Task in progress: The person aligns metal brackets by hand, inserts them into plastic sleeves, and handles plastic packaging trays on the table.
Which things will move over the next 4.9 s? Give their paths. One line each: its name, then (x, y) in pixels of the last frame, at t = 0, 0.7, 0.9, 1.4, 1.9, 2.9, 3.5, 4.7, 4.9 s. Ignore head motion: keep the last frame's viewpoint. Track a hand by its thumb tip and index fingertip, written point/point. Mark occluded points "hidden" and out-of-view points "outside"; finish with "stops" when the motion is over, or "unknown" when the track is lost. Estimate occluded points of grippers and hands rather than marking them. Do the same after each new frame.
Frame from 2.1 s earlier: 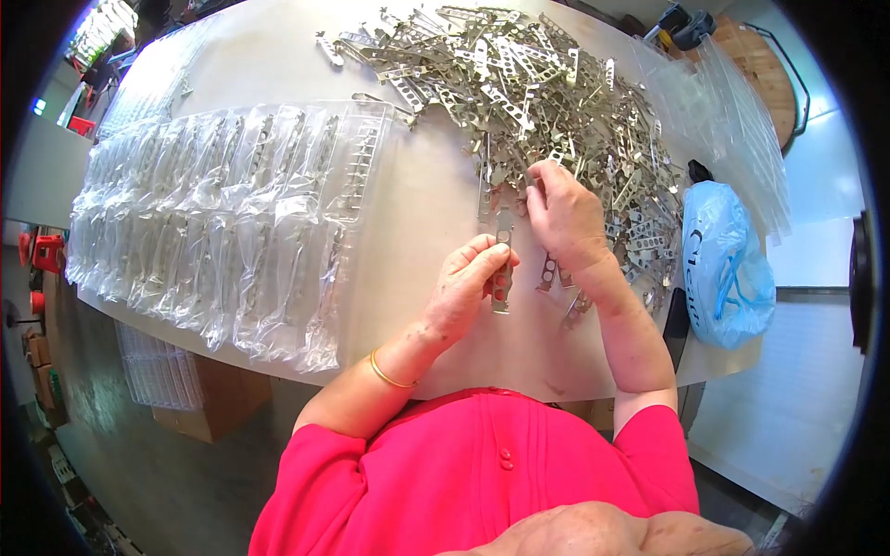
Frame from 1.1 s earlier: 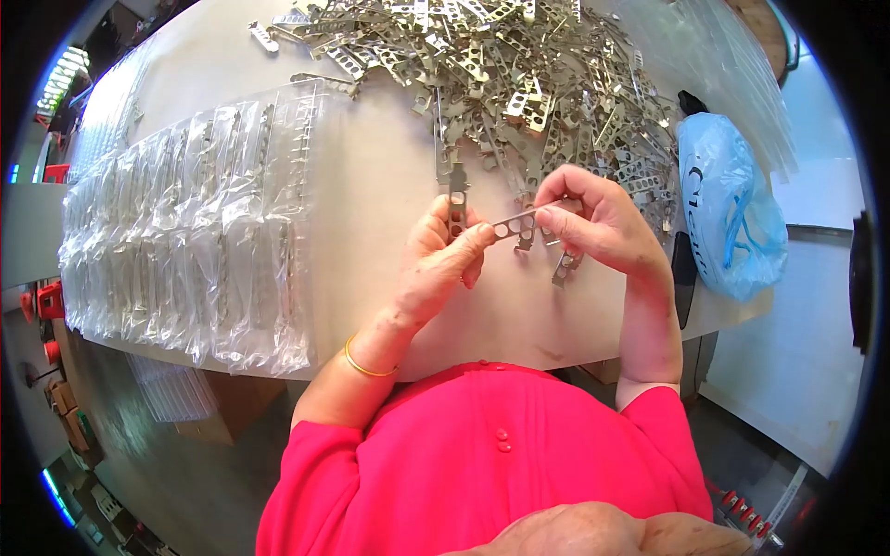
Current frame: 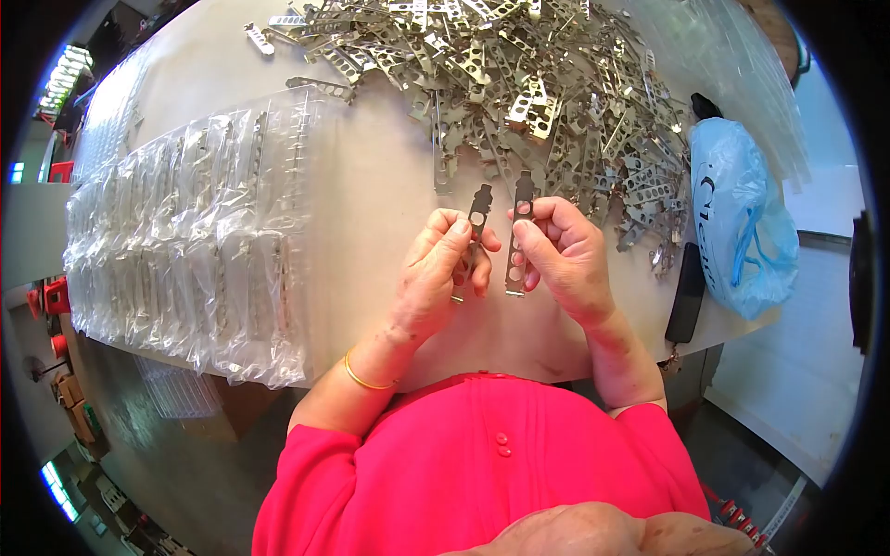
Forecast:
perforated metal bracket: (471, 242) (492, 251) stops
perforated metal bracket: (520, 234) (513, 247) (513, 248) (511, 251) (512, 252) (514, 248) (503, 259) (513, 252) (512, 253)
left hand: (461, 219)/(476, 230) (483, 234)/(485, 233) (484, 235)/(486, 236) (486, 234)/(490, 238) (486, 234)/(490, 239) (479, 234)/(486, 236) (497, 249)/(504, 248) (491, 246)/(481, 211) (491, 247)/(482, 213)
right hand: (524, 226)/(518, 218) (517, 240)/(510, 228) (516, 243)/(510, 233) (515, 245)/(508, 235) (514, 247)/(508, 237) (516, 245)/(510, 234) (512, 245)/(504, 236) (518, 247)/(515, 238) (517, 248)/(514, 239)

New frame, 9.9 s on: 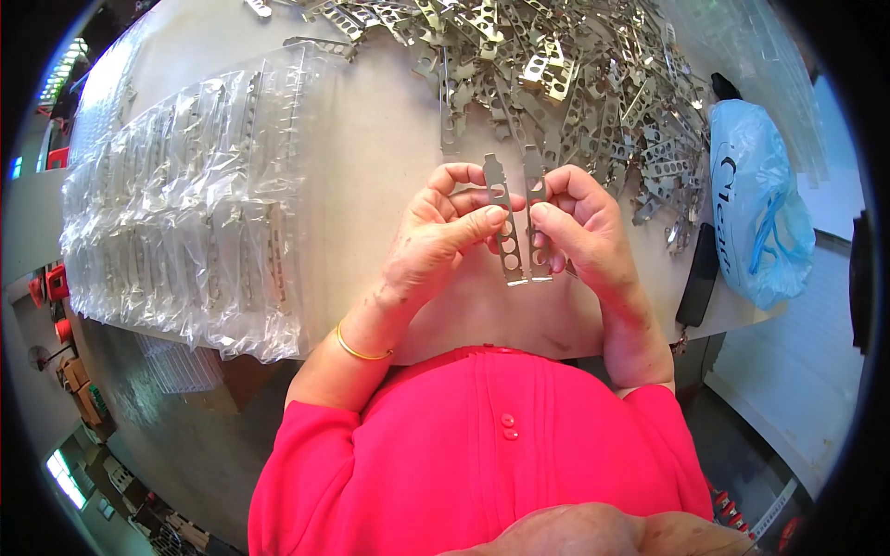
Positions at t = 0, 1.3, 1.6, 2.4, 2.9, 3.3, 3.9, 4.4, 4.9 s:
perforated metal bracket: (503, 220) (501, 225) (500, 223) (496, 222) (500, 227) (503, 239) (501, 234) stops
perforated metal bracket: (537, 214) (520, 216) (518, 215) (512, 219) (509, 236) (508, 242) (504, 235) stops
left hand: (498, 211)/(486, 172) (495, 204)/(492, 200) (494, 208)/(490, 205) (499, 207)/(487, 199) (500, 210)/(487, 197) (503, 224)/(511, 214) (500, 228)/(509, 215) (494, 212)/(507, 201) (497, 212)/(510, 202)
right hand: (541, 208)/(538, 198) (526, 212)/(522, 205) (524, 211)/(521, 204) (521, 217)/(525, 215) (516, 223)/(514, 231) (516, 241)/(513, 244) (511, 244)/(523, 233) (498, 311)/(515, 164) (500, 311)/(507, 176)

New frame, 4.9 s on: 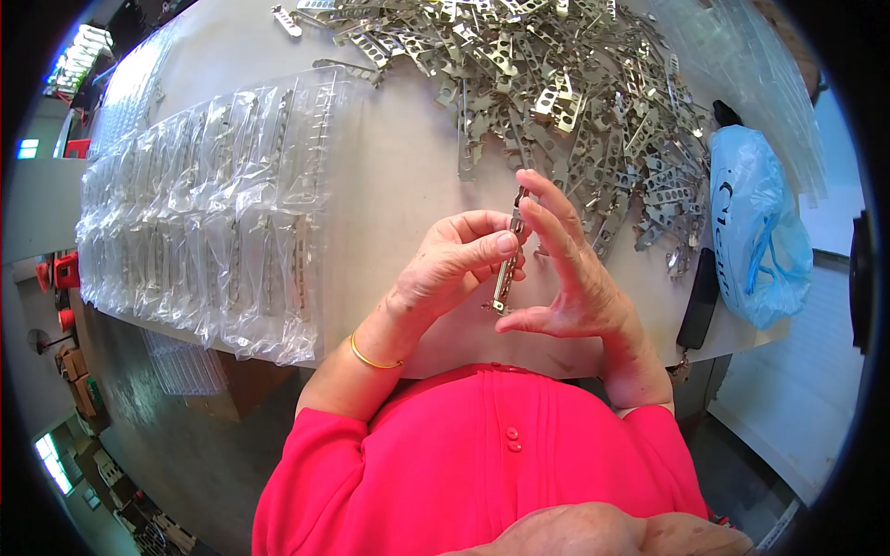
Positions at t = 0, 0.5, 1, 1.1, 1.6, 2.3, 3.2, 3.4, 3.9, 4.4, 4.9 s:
perforated metal bracket: (509, 252) (517, 260) (552, 283) (556, 282) (571, 213) (542, 197) (540, 191) (540, 190) (545, 201) (553, 198) (478, 204)
perforated metal bracket: (510, 256) (517, 263) (551, 286) (556, 285) (570, 216) (542, 200) (540, 194) (539, 193) (545, 204) (554, 200) (480, 206)
clear plastic sleeve: hidden hidden hidden hidden hidden hidden (774, 269) (784, 270) (822, 276) (656, 265) (576, 271)
left hand: (508, 234)/(520, 226) (513, 246)/(528, 241) (542, 267)/(550, 277) (553, 266)/(553, 277) (587, 203)/(586, 217) (548, 189)/(554, 202) unknown
right hand: (508, 326)/(518, 201) (522, 325)/(546, 195) (569, 280)/(569, 254) (574, 279)/(576, 251) (799, 283)/(807, 283) (792, 280)/(789, 274) (778, 283)/(784, 260) (789, 274)/(788, 265) (849, 273)/(836, 277) (670, 225)/(673, 247) (588, 244)/(597, 244)

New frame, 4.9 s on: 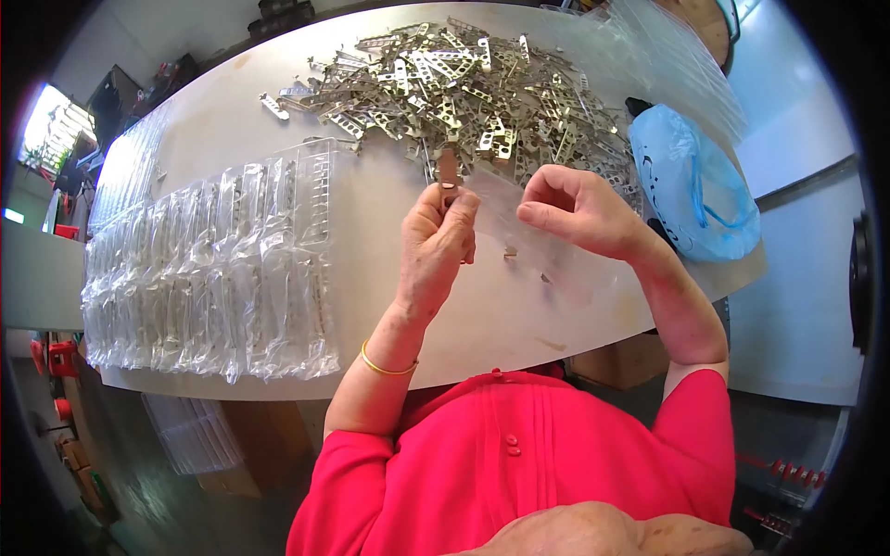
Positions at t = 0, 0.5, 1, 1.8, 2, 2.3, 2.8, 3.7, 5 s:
perforated metal bracket: (451, 204) (402, 210) (419, 213) (430, 213) (441, 213) (436, 215) (438, 218) (459, 218) (471, 229)
perforated metal bracket: (452, 206) (404, 211) (421, 214) (432, 214) (443, 214) (437, 216) (440, 218) (460, 219) (472, 230)
clear plastic sleeve: (528, 234) (482, 206) (495, 182) (493, 191) (495, 193) (500, 194) (508, 177) (522, 180) (549, 171)
left hand: (471, 196)/(474, 205) (411, 189)/(416, 203) (429, 196)/(434, 209) (428, 196)/(450, 203) (445, 198)/(462, 203) (450, 200)/(455, 206) (445, 200)/(459, 212) (480, 208)/(477, 215) (458, 208)/(486, 222)
right hand: (530, 212)/(539, 214) (591, 157)/(555, 177) (569, 158)/(563, 169) (547, 170)/(549, 171) (546, 172)/(550, 174) (559, 167)/(553, 163) (517, 181)/(512, 186) (524, 181)/(523, 189) (555, 162)/(555, 172)

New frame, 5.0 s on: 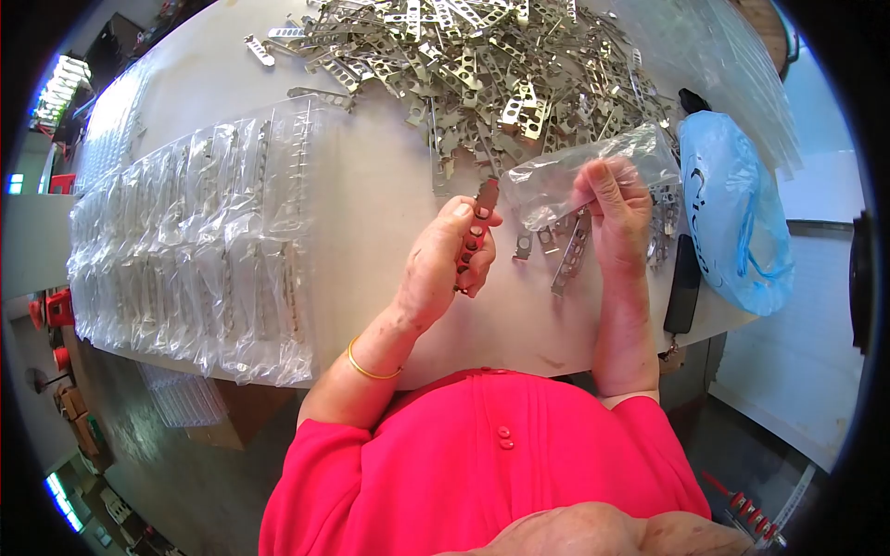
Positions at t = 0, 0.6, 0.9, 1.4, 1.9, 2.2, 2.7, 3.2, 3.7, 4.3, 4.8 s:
perforated metal bracket: (476, 234) (493, 253) (502, 250) (517, 232) (530, 220) (531, 223) (516, 225) (512, 220) (515, 217) (519, 224) (525, 227)
perforated metal bracket: (477, 235) (494, 255) (503, 252) (518, 234) (532, 222) (533, 225) (518, 227) (513, 222) (518, 219) (520, 226) (526, 228)
clear plastic sleeve: (588, 175) (585, 183) (576, 188) (555, 194) (571, 181) (559, 191) (531, 188) (528, 199) (530, 203) (522, 217) (531, 219)
left hand: (463, 205)/(497, 224) (485, 214)/(515, 225) (485, 213)/(513, 228) (494, 228)/(501, 251) (510, 252)/(510, 216) (508, 263)/(510, 194) (491, 235)/(501, 229) (497, 232)/(499, 235) (489, 240)/(496, 240) (505, 242)/(510, 236) (503, 244)/(505, 240)
right hand: (599, 167)/(595, 177) (583, 190)/(582, 190) (557, 210)/(560, 211) (514, 247)/(516, 241) (533, 219)/(529, 213) (509, 249)/(512, 251) (508, 263)/(502, 237) (503, 250)/(492, 209) (521, 245)/(509, 196) (510, 253)/(493, 205) (539, 224)/(533, 214)

